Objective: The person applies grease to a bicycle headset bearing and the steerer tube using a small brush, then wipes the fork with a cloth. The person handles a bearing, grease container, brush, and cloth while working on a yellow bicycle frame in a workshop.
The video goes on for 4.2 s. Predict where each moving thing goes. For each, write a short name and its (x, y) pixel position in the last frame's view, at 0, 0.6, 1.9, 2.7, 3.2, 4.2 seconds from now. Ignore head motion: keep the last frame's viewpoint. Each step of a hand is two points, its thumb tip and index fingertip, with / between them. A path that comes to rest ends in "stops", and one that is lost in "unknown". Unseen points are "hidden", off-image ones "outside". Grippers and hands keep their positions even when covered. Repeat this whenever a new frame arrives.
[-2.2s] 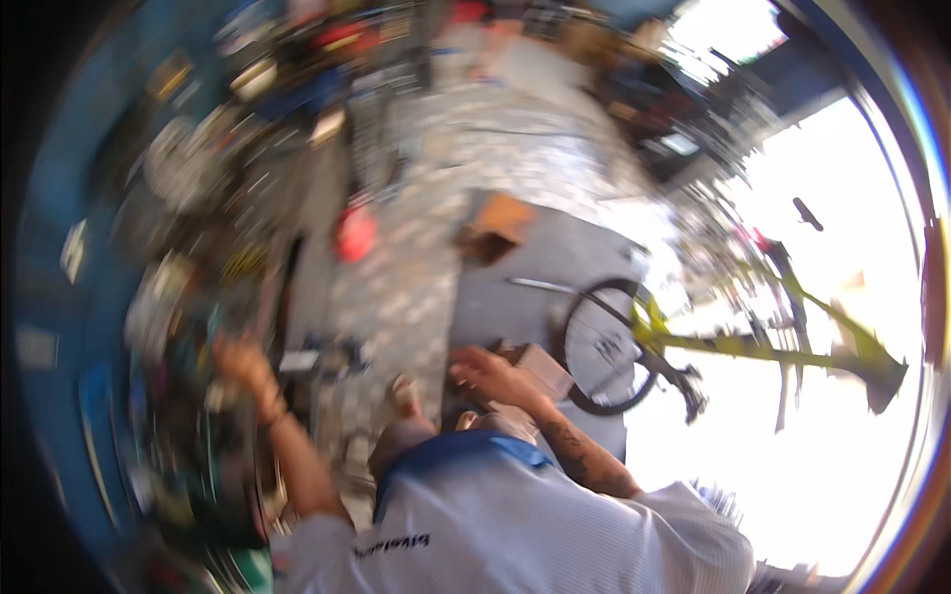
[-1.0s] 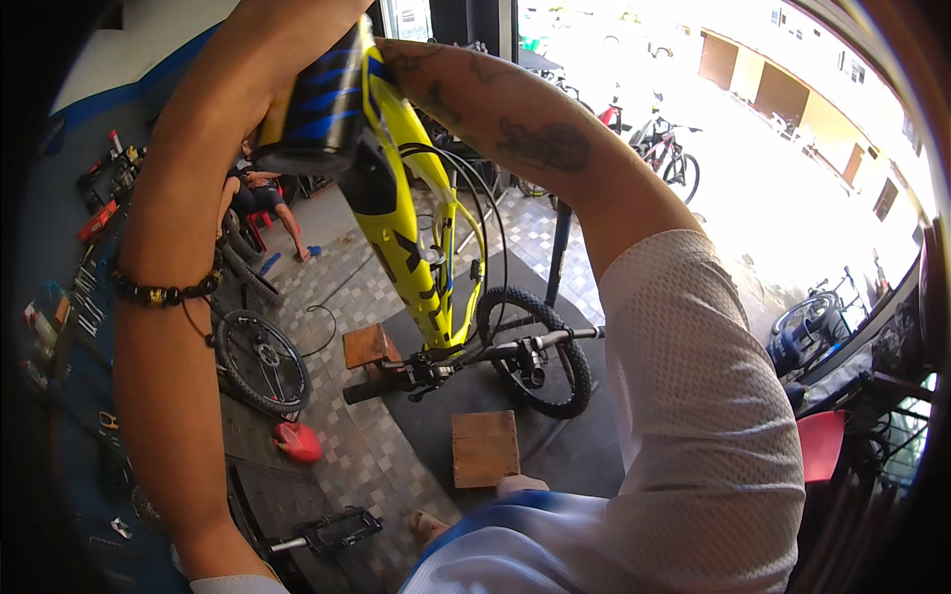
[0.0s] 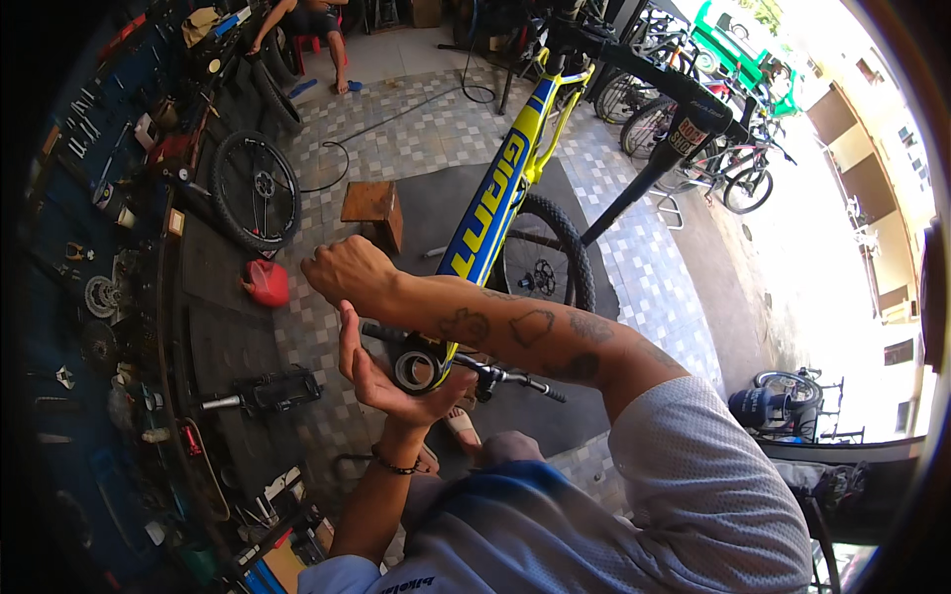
black suspension fork with silver steerer tube: (276, 394) (276, 394) (276, 394) (273, 398) (209, 329) (159, 171)
left hand: (473, 377)/(353, 347) (327, 424)/(316, 412) (254, 377)/(253, 374) (265, 374)/(267, 382) (206, 297)/(212, 308) (171, 132)/(157, 164)
right hand: (328, 282)/(327, 271) (342, 243)/(355, 229) (188, 184)/(191, 182) (345, 93)/(351, 87) (200, 267)/(177, 282) (149, 152)/(155, 152)

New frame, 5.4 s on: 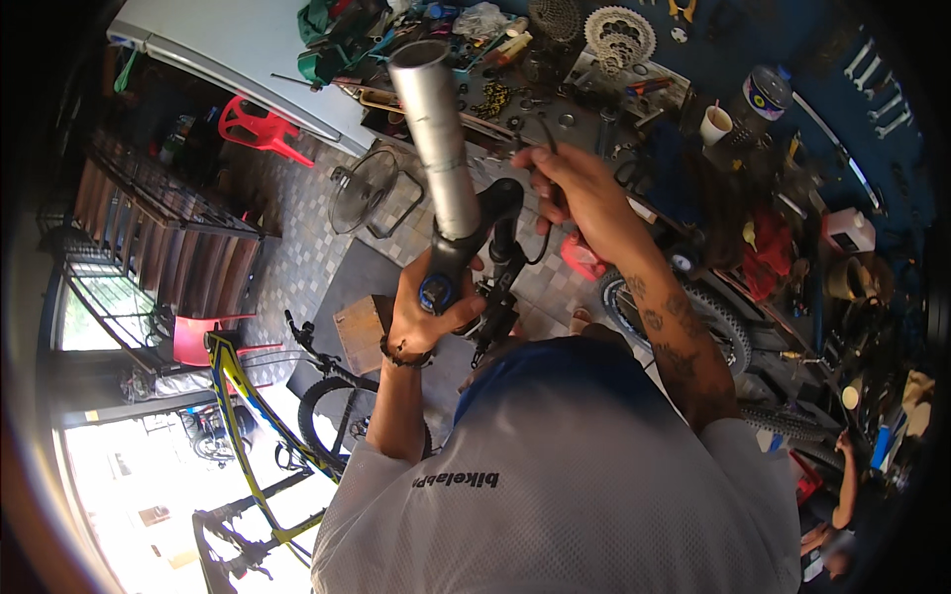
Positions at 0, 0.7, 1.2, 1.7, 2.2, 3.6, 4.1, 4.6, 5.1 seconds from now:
black suspension fork with silver steerer tube: (478, 252) (483, 276) (502, 251) (565, 285) (601, 263) (452, 212) (459, 251) (463, 254) (336, 185)
brown cloth: hidden hidden (819, 272) (819, 272) (819, 272) (805, 271) (850, 252) (715, 125) (534, 263)
left hand: (482, 306)/(473, 264) (464, 358)/(472, 300) (467, 300)/(459, 250) (537, 328)/(531, 238) (585, 284)/(572, 244) (443, 237)/(436, 256) (456, 272)/(432, 285) (441, 276)/(435, 259) (408, 223)/(403, 208)
right hand: (538, 151)/(516, 165) (513, 178)/(511, 178) (494, 219)/(468, 216) (522, 253)/(518, 214) (603, 232)/(584, 260) (836, 255)/(836, 255) (870, 246)/(857, 228) (729, 167)/(718, 133) (526, 259)/(524, 242)

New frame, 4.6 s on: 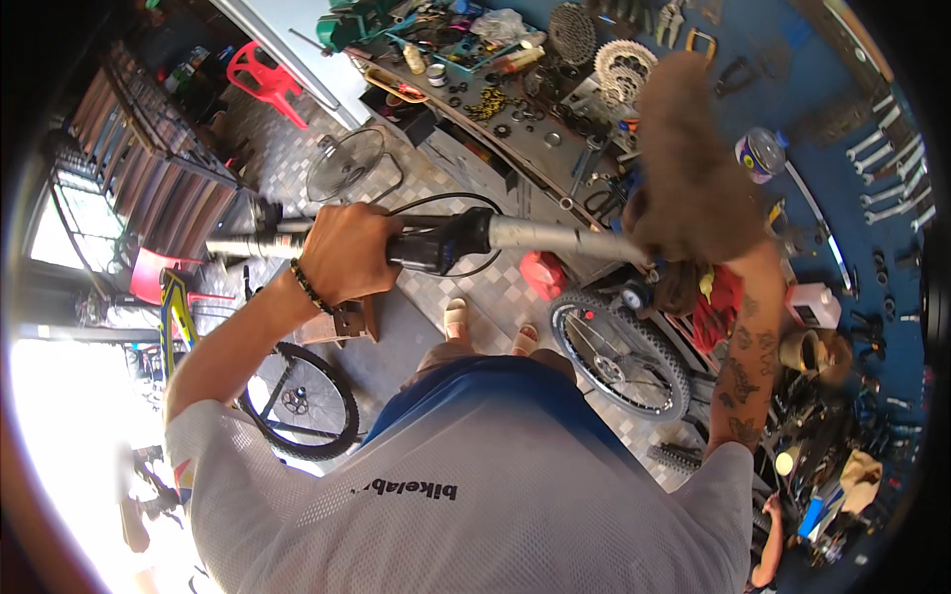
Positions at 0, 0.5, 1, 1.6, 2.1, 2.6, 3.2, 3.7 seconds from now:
black suspension fork with silver steerer tube: (413, 242) (308, 150) (344, 191) (363, 270) (356, 282) (346, 235) (253, 114) (208, 67)
brown cloth: (691, 171) (477, 265) (458, 246) (469, 269) (499, 244) (506, 210) (439, 83) (384, 83)
left hand: (386, 259)/(385, 241) (366, 201)/(366, 185) (367, 145)/(383, 153) (413, 149)/(419, 154) (351, 210)/(338, 236) (293, 253)/(292, 230) (165, 152)/(175, 99) (105, 103)/(117, 45)
right hand: (694, 213)/(691, 179) (473, 260)/(476, 244) (454, 247)/(464, 225) (471, 289)/(487, 262) (516, 268)/(510, 232) (523, 208)/(510, 186) (466, 99)/(476, 68) (436, 86)/(451, 53)

